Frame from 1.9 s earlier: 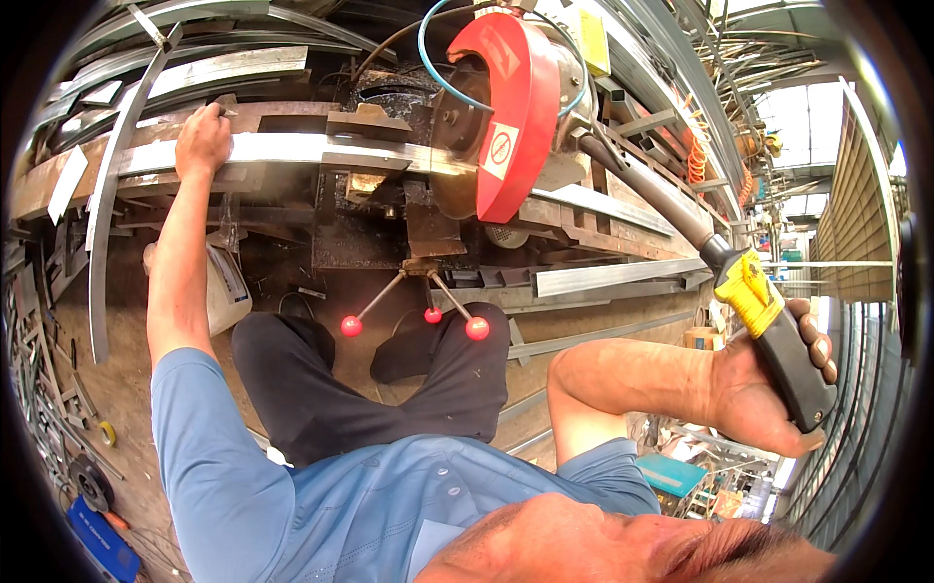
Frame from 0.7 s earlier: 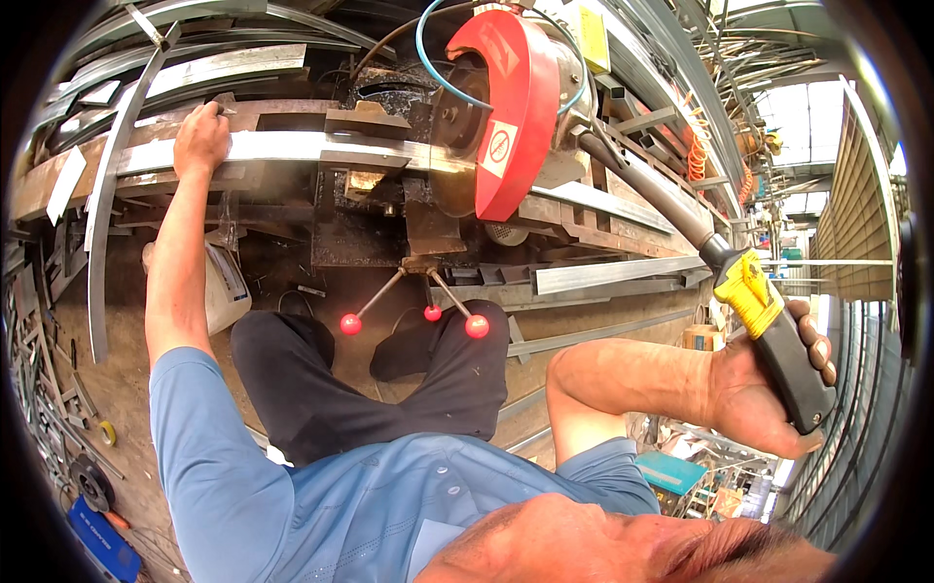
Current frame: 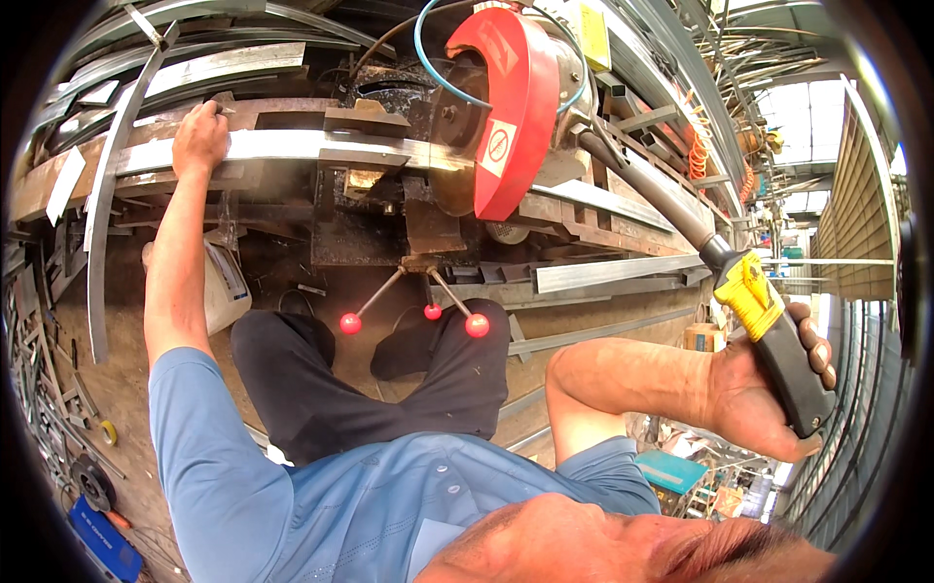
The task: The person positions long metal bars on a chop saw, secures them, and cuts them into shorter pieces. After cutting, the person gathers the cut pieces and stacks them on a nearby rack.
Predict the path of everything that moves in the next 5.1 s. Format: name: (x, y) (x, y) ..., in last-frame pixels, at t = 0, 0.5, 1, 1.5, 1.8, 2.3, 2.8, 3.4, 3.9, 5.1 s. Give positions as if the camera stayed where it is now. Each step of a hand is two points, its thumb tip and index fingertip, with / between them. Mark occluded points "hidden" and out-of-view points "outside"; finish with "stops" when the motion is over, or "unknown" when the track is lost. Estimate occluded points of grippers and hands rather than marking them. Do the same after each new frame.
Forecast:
chop saw head with red guard and lever: (530, 122) (531, 124) (528, 123) (543, 99) (602, 87) (531, 23) (513, 24) stops
shorter silver metal bar: (274, 144) (274, 144) (274, 144) (274, 144) (274, 144) (274, 144) (274, 144) (274, 144) (265, 146) (285, 506)
left hand: (217, 115)/(215, 111) (217, 114)/(215, 110) (216, 114)/(214, 110) (203, 131)/(198, 128) (218, 118)/(213, 105) (226, 111)/(226, 104) (215, 117)/(213, 113) (220, 115)/(219, 110) (260, 153)/(290, 120) (283, 498)/(283, 501)

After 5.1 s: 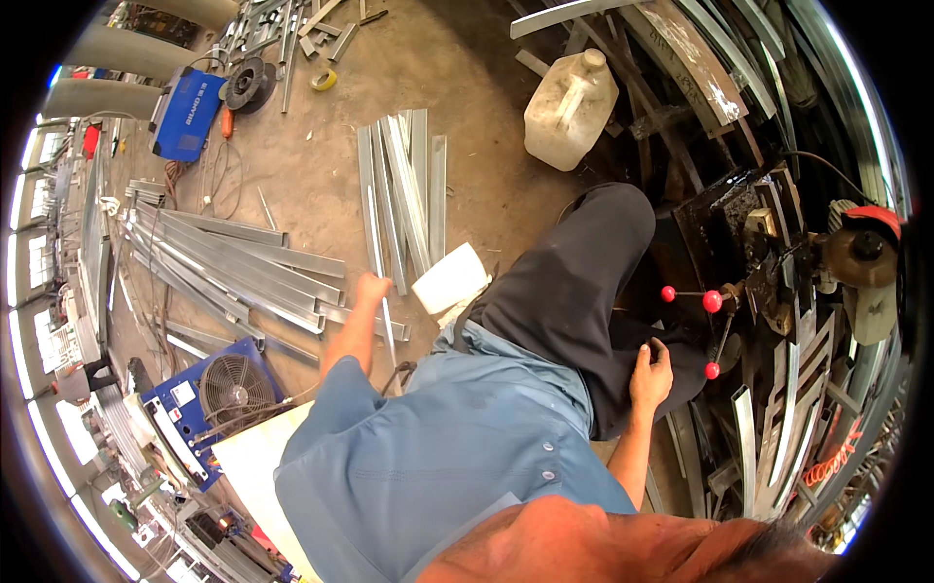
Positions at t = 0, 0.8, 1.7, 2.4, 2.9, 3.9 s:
long silver metal bar: (790, 401) (790, 401) (790, 401) (790, 401) (795, 325) (810, 312)
left hand: (387, 279)/(380, 280) (517, 187)/(510, 161) (643, 229)/(624, 183) (639, 224)/(621, 173) (624, 213)/(606, 162) (636, 225)/(625, 172)
right hand: (647, 348)/(656, 341) (694, 383)/(697, 365) (770, 261)/(774, 258) (796, 372)/(795, 374) (793, 367)/(794, 360) (787, 348)/(806, 332)

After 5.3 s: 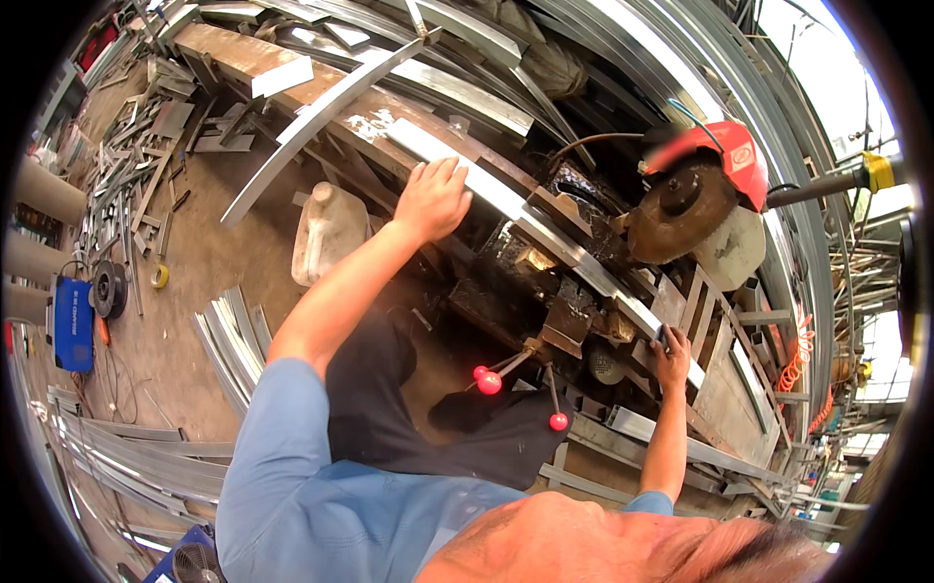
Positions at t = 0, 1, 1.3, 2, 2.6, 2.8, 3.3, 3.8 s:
long silver metal bar: (558, 243) (537, 232) (511, 213) (510, 218) (525, 234) stops
left hand: (466, 195)/(463, 165) (464, 174)/(451, 140) (459, 163)/(445, 134) (470, 146)/(457, 121) (457, 141)/(454, 113) stops
right hand: (658, 346)/(667, 326) (656, 345)/(663, 326) (657, 346)/(659, 321) (655, 346)/(659, 321) (597, 385)/(622, 374) (507, 394)/(546, 383) (532, 372)/(515, 366) (523, 385)/(538, 384)

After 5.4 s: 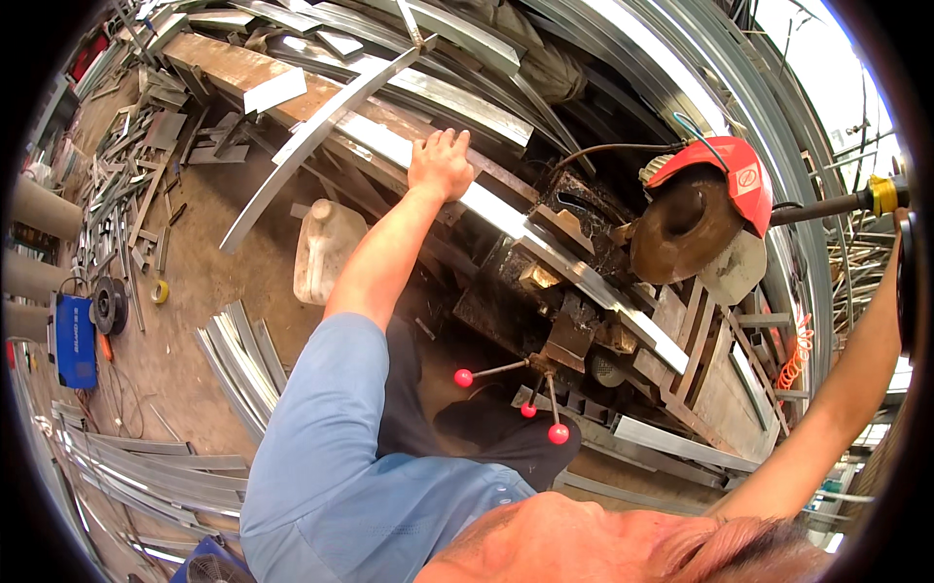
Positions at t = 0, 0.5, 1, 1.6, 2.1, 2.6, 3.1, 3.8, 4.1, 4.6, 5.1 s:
chop saw head with red guard and lever: hidden (711, 230) (723, 291) (745, 322) (728, 332) (725, 343) (723, 313) (709, 305) (726, 314) (728, 328) (720, 303)
long silver metal bar: (522, 230) (532, 237) (533, 239) (552, 251) (527, 222) (531, 225) (539, 242) (530, 237) (538, 234) (502, 206) (530, 239)
left hand: (460, 161)/(461, 130) (456, 158)/(458, 128) (459, 158)/(462, 128) (468, 153)/(486, 141) (469, 155)/(464, 117) (462, 155)/(455, 120) (456, 153)/(458, 124) (453, 156)/(456, 126) (456, 142)/(469, 121) (444, 144)/(450, 118) (461, 161)/(463, 133)

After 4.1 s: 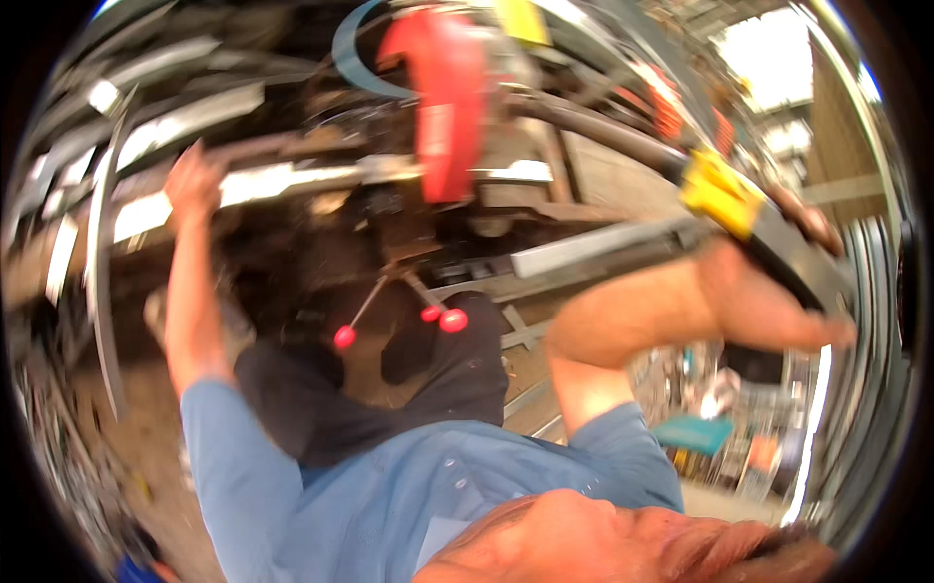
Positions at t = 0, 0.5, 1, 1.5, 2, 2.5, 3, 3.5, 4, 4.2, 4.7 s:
chop saw head with red guard and lever: (460, 102) (764, 246) (464, 97) (451, 96) (453, 95) (457, 94) (460, 100) (451, 106) stops
long silver metal bar: (324, 176) (283, 181) (321, 187) stops
right hand: (849, 345)/(826, 227) (821, 269)/(793, 193) (817, 314)/(785, 198) (812, 321)/(784, 201) (815, 330)/(791, 206) (814, 340)/(795, 214) (809, 352)/(796, 223) (812, 361)/(801, 238) (817, 360)/(798, 244) stops

